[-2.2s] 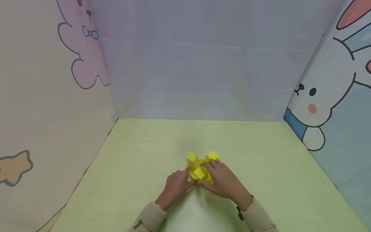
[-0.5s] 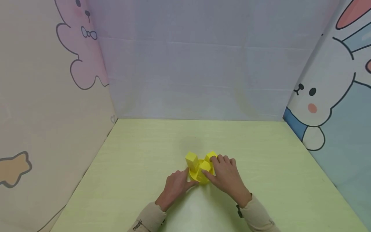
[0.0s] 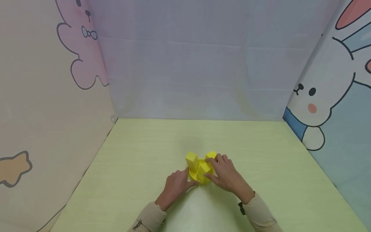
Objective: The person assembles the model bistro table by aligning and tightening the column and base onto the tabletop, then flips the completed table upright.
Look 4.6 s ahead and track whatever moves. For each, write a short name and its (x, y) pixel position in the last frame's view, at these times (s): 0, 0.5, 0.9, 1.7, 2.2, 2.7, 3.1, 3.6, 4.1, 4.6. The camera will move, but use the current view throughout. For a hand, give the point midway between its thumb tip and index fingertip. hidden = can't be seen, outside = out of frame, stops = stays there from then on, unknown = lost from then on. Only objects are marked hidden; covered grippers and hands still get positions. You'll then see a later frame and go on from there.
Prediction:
right hand: (204, 170) (208, 172) (208, 173) (208, 177) (206, 173) (203, 176) (205, 176) (204, 176) (204, 176) (214, 173)

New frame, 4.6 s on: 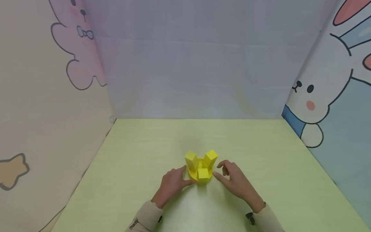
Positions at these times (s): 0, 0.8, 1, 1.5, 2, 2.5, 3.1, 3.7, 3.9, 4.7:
yellow square table leg: (203, 174) (203, 174) (203, 174) (202, 174) (203, 174) (202, 175) (202, 174) (203, 161) (204, 152) (205, 155)
right hand: (214, 172) (210, 175) (209, 175) (209, 175) (209, 175) (208, 177) (207, 176) (210, 174) (214, 174) (213, 171)

